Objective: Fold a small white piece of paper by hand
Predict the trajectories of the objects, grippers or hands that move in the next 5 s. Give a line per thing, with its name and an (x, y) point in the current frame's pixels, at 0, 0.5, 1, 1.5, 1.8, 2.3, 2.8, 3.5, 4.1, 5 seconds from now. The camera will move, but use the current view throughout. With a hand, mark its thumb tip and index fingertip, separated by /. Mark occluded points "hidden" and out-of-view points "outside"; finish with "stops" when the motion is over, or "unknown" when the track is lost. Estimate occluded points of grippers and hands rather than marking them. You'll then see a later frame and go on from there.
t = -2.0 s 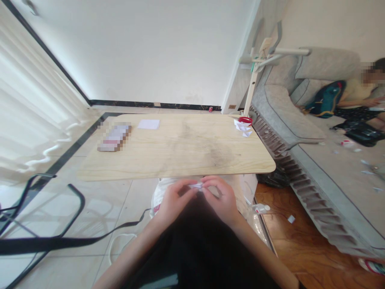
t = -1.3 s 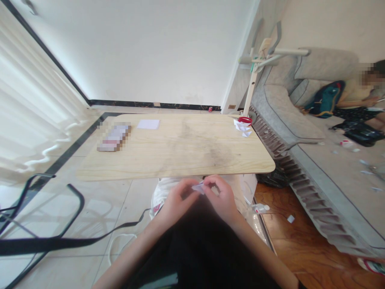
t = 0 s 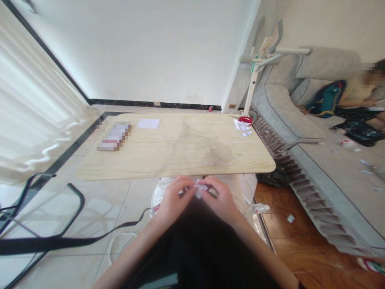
left hand: (195, 188)/(196, 188) (193, 184)/(194, 184) (201, 187)/(200, 200) (196, 183)/(195, 203) (196, 183)/(196, 186) (199, 189)/(200, 184) (199, 186)/(199, 192) (197, 185)/(199, 192) (199, 187)/(201, 186) (197, 186)/(201, 183)
right hand: (202, 191)/(198, 184) (203, 189)/(201, 179) (203, 184)/(205, 183) (204, 185)/(202, 185) (205, 183)/(203, 185) (203, 186)/(200, 180) (201, 187)/(199, 191) stops

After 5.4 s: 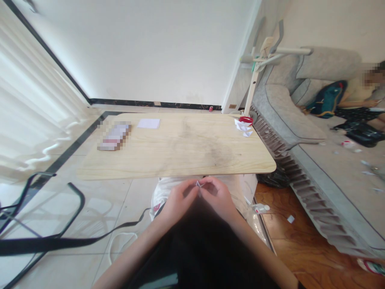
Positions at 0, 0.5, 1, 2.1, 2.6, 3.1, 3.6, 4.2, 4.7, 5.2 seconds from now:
left hand: (198, 188)/(202, 183) (195, 189)/(200, 183) (194, 188)/(199, 183) (193, 189)/(198, 186) (198, 184)/(199, 202) (200, 188)/(200, 205) (199, 188)/(197, 204) (200, 191)/(196, 206) (198, 193)/(194, 205) (203, 189)/(202, 203)
right hand: (200, 189)/(200, 185) (200, 188)/(199, 182) (203, 187)/(197, 183) (202, 190)/(198, 188) (201, 191)/(200, 190) (201, 192)/(202, 189) (199, 189)/(200, 197) (201, 189)/(200, 196) (201, 188)/(199, 197) (203, 185)/(202, 193)

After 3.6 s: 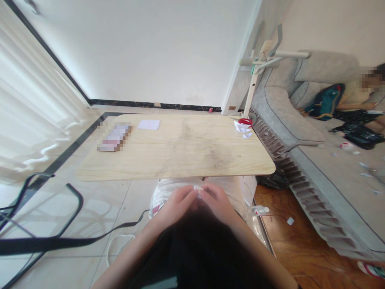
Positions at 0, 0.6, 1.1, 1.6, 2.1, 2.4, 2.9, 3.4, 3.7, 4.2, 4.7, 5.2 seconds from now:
left hand: (198, 189)/(197, 206) (200, 192)/(196, 208) (197, 194)/(193, 207) (202, 191)/(202, 204) (200, 189)/(200, 201) (199, 187)/(197, 204) (198, 187)/(197, 196) (200, 190)/(197, 198) (200, 193)/(198, 195) (200, 190)/(198, 197) (202, 194)/(199, 205) (203, 199)/(198, 210)
right hand: (199, 190)/(199, 198) (201, 190)/(199, 198) (200, 189)/(199, 198) (202, 186)/(201, 195) (200, 186)/(203, 195) (199, 188)/(201, 199) (195, 197)/(196, 205) (200, 189)/(200, 190) (202, 191)/(201, 193) (203, 189)/(202, 194) (202, 190)/(202, 192) (202, 191)/(204, 198)

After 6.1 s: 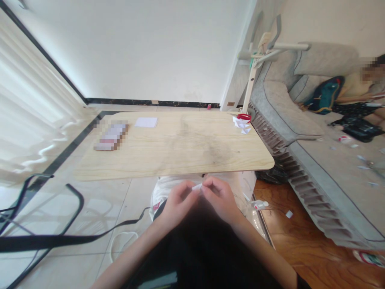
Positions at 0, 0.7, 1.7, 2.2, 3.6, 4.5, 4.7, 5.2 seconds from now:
left hand: (199, 188)/(198, 197) (196, 186)/(194, 197) (202, 194)/(199, 205) (198, 187)/(197, 201) (192, 189)/(194, 200) (189, 188)/(189, 201) (189, 188)/(190, 200) (193, 188)/(191, 200)
right hand: (201, 187)/(202, 192) (200, 187)/(200, 192) (201, 191)/(204, 197) (201, 187)/(201, 192) (200, 190)/(193, 187) (195, 191)/(194, 189) (193, 192)/(195, 191) (192, 194)/(195, 193)

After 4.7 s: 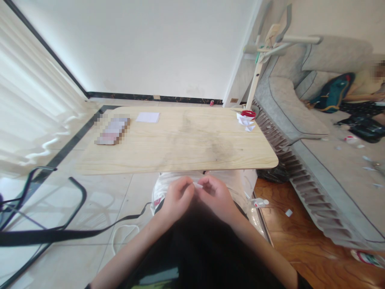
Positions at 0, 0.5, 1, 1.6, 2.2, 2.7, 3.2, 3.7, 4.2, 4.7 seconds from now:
small white folded paper: (197, 185) (197, 185) (197, 188) (198, 187) (199, 187) (199, 188) (205, 188) (199, 186) (202, 189) (198, 182)
left hand: (191, 185)/(192, 196) (196, 185)/(193, 197) (195, 184)/(191, 197) (196, 190)/(196, 194) (199, 192)/(200, 198) (197, 193)/(198, 201) (198, 191)/(200, 194) (198, 187)/(198, 192) (200, 188)/(203, 196) (198, 182)/(201, 198)
right hand: (195, 188)/(197, 188) (194, 191)/(197, 190) (194, 192)/(200, 198) (201, 187)/(200, 186) (201, 187)/(200, 189) (203, 188)/(199, 188) (212, 180)/(208, 182) (203, 188)/(203, 189) (203, 184)/(204, 189) (205, 189)/(198, 187)

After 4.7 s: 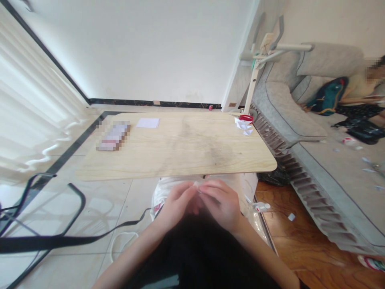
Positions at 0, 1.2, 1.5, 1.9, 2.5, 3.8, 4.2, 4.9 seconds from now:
small white folded paper: (197, 186) (200, 193) (201, 192) (200, 193) (196, 193) (199, 188) stops
left hand: (197, 186)/(200, 203) (200, 199)/(195, 212) (203, 197)/(198, 211) (199, 198)/(193, 212) (199, 198)/(190, 214) (194, 189)/(196, 189) (195, 189)/(196, 189) (196, 190)/(199, 190)
right hand: (204, 193)/(197, 192) (203, 189)/(203, 192) (204, 188)/(206, 193) (203, 187)/(203, 194) (198, 191)/(202, 200) (202, 190)/(200, 191) stops

